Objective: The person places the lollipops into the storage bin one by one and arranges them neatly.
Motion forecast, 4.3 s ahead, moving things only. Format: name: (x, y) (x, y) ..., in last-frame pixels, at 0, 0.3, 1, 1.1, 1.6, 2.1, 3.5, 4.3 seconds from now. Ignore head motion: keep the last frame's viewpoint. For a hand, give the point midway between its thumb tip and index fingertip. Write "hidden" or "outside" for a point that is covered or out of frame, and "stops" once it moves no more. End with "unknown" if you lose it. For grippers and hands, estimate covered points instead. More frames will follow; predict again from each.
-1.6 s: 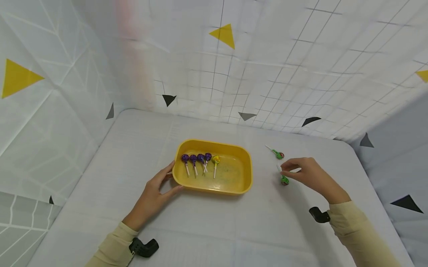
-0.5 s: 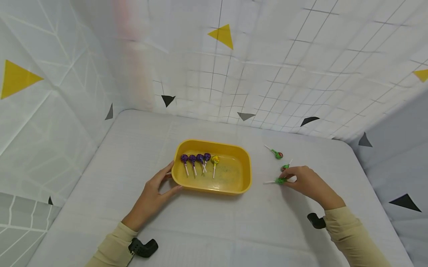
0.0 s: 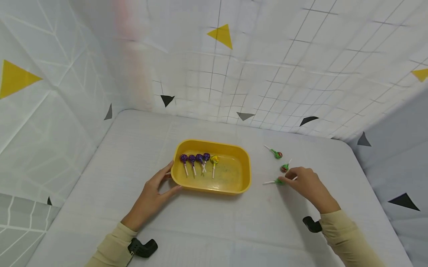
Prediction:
green lollipop: (278, 182) (276, 185) (279, 183) (278, 182) (275, 177) (268, 170) (235, 161) (224, 165)
right hand: (286, 180) (282, 180) (282, 181) (281, 181) (279, 174) (272, 168) (238, 159) (227, 162)

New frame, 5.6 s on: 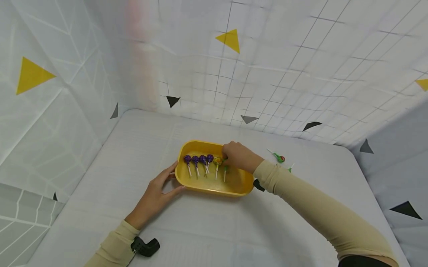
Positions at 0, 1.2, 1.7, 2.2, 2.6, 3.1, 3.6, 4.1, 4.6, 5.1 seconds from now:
green lollipop: (290, 169) (290, 169) (290, 169) (290, 169) (290, 169) (290, 169) (290, 169) (287, 175) (285, 177) (284, 177)
right hand: (228, 164) (230, 159) (245, 151) (267, 152) (279, 158) (285, 169) (289, 174) stops

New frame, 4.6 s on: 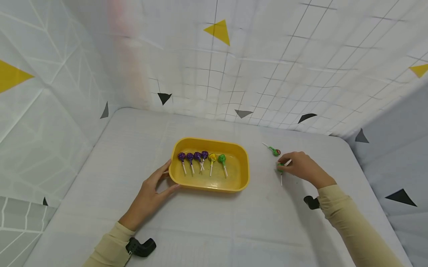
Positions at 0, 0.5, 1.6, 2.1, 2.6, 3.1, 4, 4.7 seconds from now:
green lollipop: (280, 171) (279, 171) (267, 164) (262, 162) (254, 160) (247, 160) (235, 161) (230, 164)
right hand: (282, 167) (283, 168) (271, 162) (266, 160) (258, 158) (249, 157) (237, 158) (232, 160)

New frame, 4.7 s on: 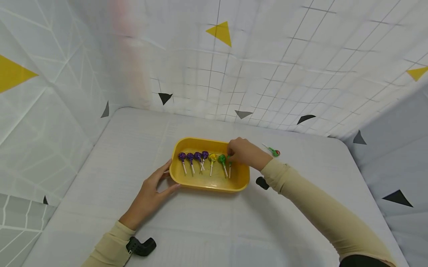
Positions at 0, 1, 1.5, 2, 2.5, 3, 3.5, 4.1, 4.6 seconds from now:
right hand: (232, 160) (232, 162) (232, 161) (234, 158) (244, 154) (262, 150) (280, 151) (281, 156) (282, 153)

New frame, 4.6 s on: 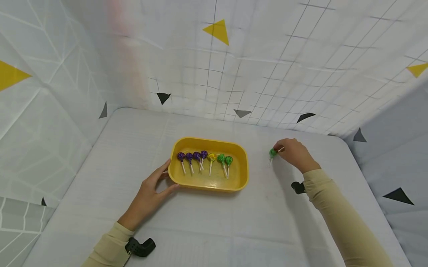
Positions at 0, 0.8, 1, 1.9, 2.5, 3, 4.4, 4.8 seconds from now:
green lollipop: (272, 154) (270, 157) (270, 157) (260, 155) (255, 156) (248, 157) (236, 165) (235, 166)
right hand: (282, 152) (275, 153) (275, 153) (264, 151) (259, 152) (252, 154) (238, 162) (239, 160)

